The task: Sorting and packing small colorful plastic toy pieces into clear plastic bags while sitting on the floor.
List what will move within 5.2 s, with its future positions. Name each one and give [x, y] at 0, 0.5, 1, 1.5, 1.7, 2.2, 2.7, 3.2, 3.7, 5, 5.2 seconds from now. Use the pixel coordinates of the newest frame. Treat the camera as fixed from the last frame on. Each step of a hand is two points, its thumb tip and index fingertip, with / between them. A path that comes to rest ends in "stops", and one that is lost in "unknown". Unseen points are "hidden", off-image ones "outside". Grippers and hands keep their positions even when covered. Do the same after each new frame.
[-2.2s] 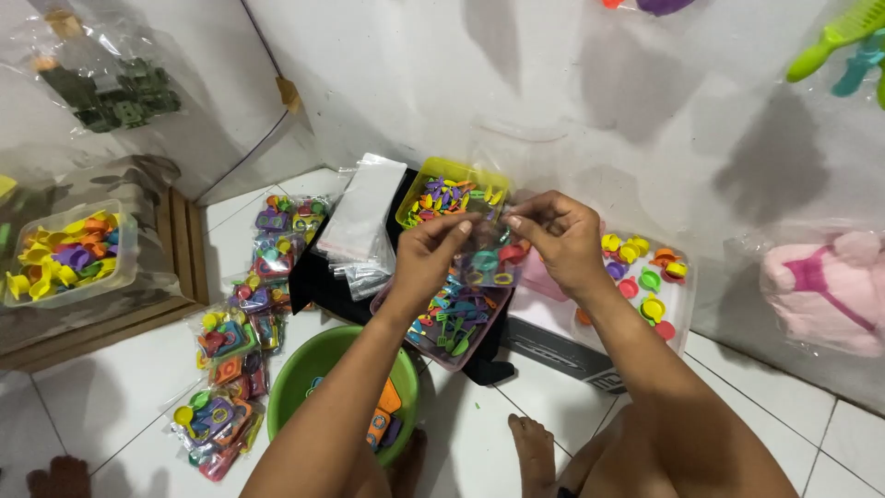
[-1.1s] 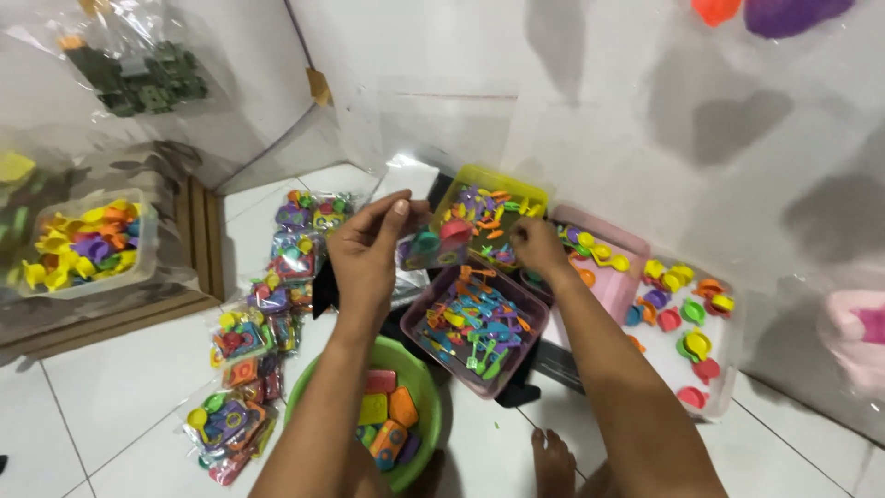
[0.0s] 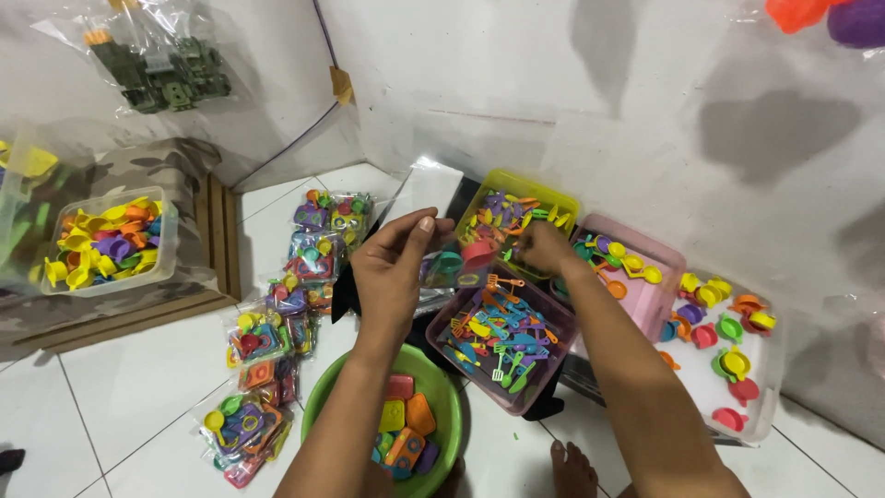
clear plastic bag of toy kitchen pieces: [463, 235] [468, 239] [480, 238] [458, 220] [458, 219] [456, 225] [480, 229] [535, 248] [549, 257] [553, 245] [554, 246]
small purple toy piece: hidden [544, 221] [557, 204] hidden hidden hidden hidden hidden hidden hidden hidden
pair of small blue toy pieces: hidden hidden hidden hidden hidden hidden [556, 182] [635, 141] [604, 179] [544, 228] [543, 231]
left hand: [428, 223]/[433, 212] [438, 224]/[445, 214] [442, 217]/[448, 205] [423, 212]/[431, 200] [427, 211]/[433, 203] [429, 211]/[436, 201] [451, 219]/[456, 210] [516, 248]/[516, 234] [530, 243]/[532, 231] [529, 230]/[531, 220] [530, 230]/[531, 219]
right hand: [522, 255]/[520, 250] [544, 226]/[546, 213] [566, 203]/[569, 191] [525, 238]/[520, 234] [523, 237]/[518, 235] [530, 244]/[525, 243] [572, 184]/[571, 166] [663, 140]/[664, 133] [633, 167]/[624, 174] [559, 239]/[558, 214] [563, 234]/[563, 224]

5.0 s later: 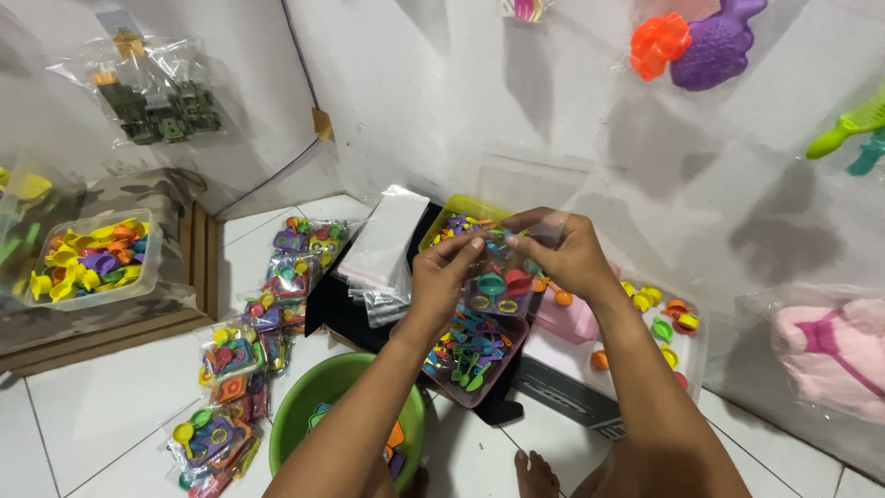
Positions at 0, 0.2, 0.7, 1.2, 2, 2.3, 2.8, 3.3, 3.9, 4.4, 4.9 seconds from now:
clear plastic bag of toy kitchen pieces: [503, 256] [504, 256] [508, 252] [502, 250] [398, 222] [395, 218] [406, 223] [443, 234] [434, 230] [416, 219] [415, 218]
pair of small blue toy pieces: [495, 241] [494, 244] hidden hidden [380, 231] [377, 232] [390, 233] [424, 247] [414, 245] [399, 232] [398, 230]
small pink toy piece: hidden hidden hidden hidden hidden hidden [475, 244] [523, 229] [525, 234] hidden hidden
left hand: [482, 243]/[485, 234] [483, 243]/[485, 234] [505, 287]/[494, 248] [500, 278]/[489, 247] [403, 251]/[384, 218] [399, 250]/[382, 218] [411, 250]/[396, 221] [444, 269]/[431, 238] [436, 265]/[421, 235] [421, 250]/[405, 222] [422, 247]/[407, 221]
right hand: [508, 250]/[506, 229] [511, 246]/[510, 236] [519, 236]/[518, 225] [530, 222]/[534, 200] [467, 258]/[459, 253] [453, 267]/[449, 261] [480, 239]/[478, 234] [534, 228]/[536, 212] [534, 231]/[540, 216] [480, 258]/[480, 253] [482, 259]/[482, 249]

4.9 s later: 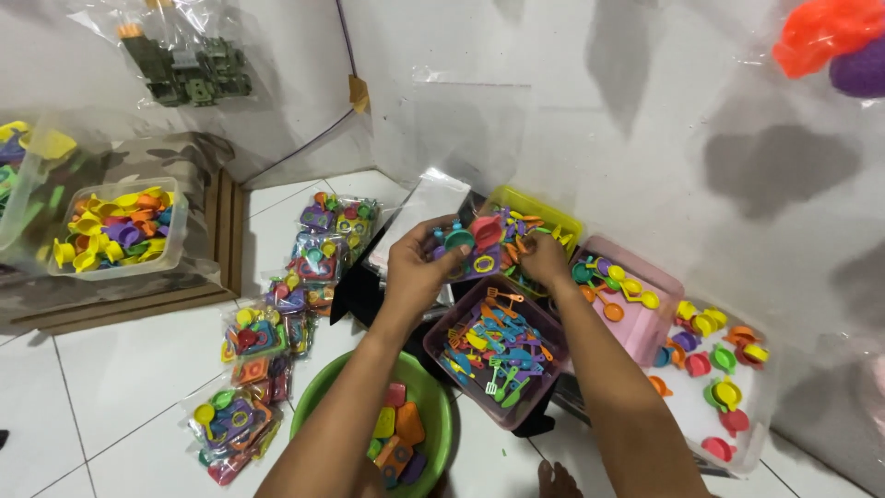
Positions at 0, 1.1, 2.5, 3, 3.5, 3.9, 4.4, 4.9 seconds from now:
clear plastic bag of toy kitchen pieces: [469, 217] [547, 283] [571, 296] [561, 284] [566, 281] stops
pair of orange toy carrots: [523, 245] [673, 210] [641, 245] [587, 250] [586, 249] [586, 249] [575, 270] [567, 269]
left hand: [475, 252]/[457, 218] [524, 323]/[530, 284] [548, 327]/[550, 292] [554, 314]/[547, 277] stops
right hand: [521, 257]/[522, 245] [686, 201]/[690, 188] [645, 236]/[652, 209] [647, 251]/[663, 198] [596, 260]/[591, 242] [607, 246]/[596, 229] [601, 243]/[600, 225] [582, 267]/[583, 248]

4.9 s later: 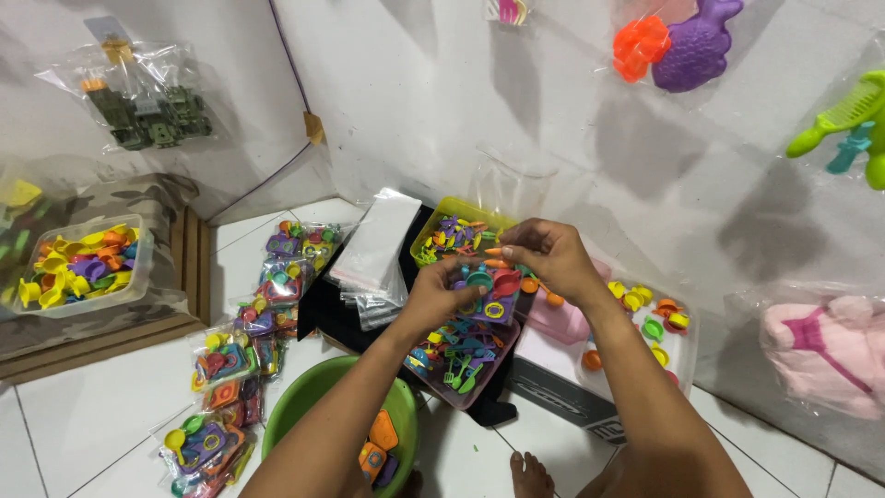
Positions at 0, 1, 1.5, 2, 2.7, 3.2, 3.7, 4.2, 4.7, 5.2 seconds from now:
right hand: [506, 254]/[505, 238] [494, 251]/[502, 241] [491, 263]/[494, 243] [493, 275]/[497, 255] [507, 249]/[512, 237] [508, 246]/[514, 235] [502, 247]/[508, 233] [501, 244]/[510, 229] [496, 253]/[503, 237] [499, 247]/[506, 238]

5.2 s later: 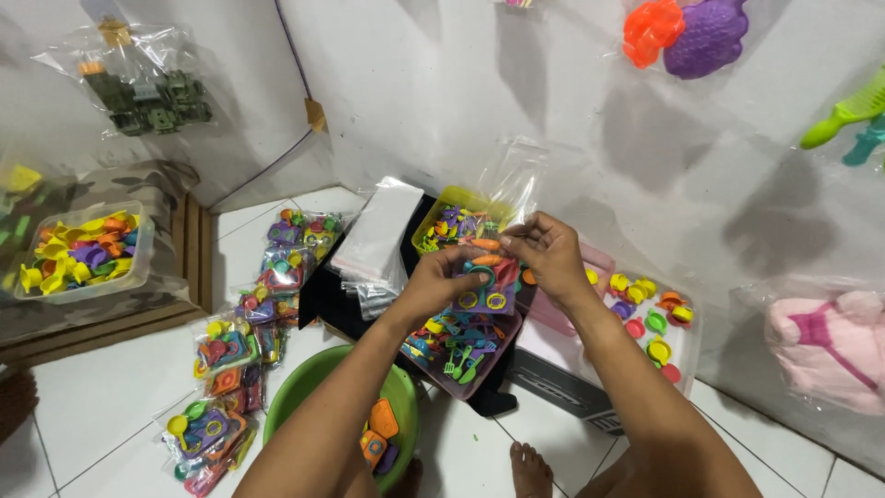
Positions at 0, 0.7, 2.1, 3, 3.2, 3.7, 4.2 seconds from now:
left hand: [487, 281]/[486, 260] [483, 260]/[487, 258] [482, 264]/[479, 263] [473, 251]/[474, 237] [475, 253]/[474, 237] [486, 272]/[481, 248] [479, 259]/[479, 244]
right hand: [501, 240]/[509, 231] [495, 260]/[498, 235] [486, 253]/[494, 237] [489, 244]/[494, 238] [489, 245]/[492, 237] [482, 253]/[486, 233] [485, 255]/[489, 228]

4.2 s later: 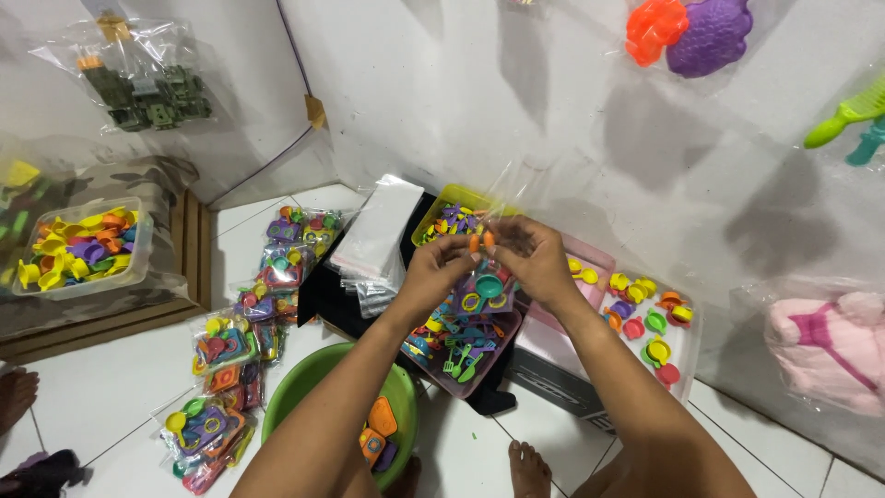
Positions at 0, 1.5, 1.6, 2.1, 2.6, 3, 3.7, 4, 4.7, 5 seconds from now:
right hand: [486, 252]/[491, 225] [493, 241]/[499, 227] stops

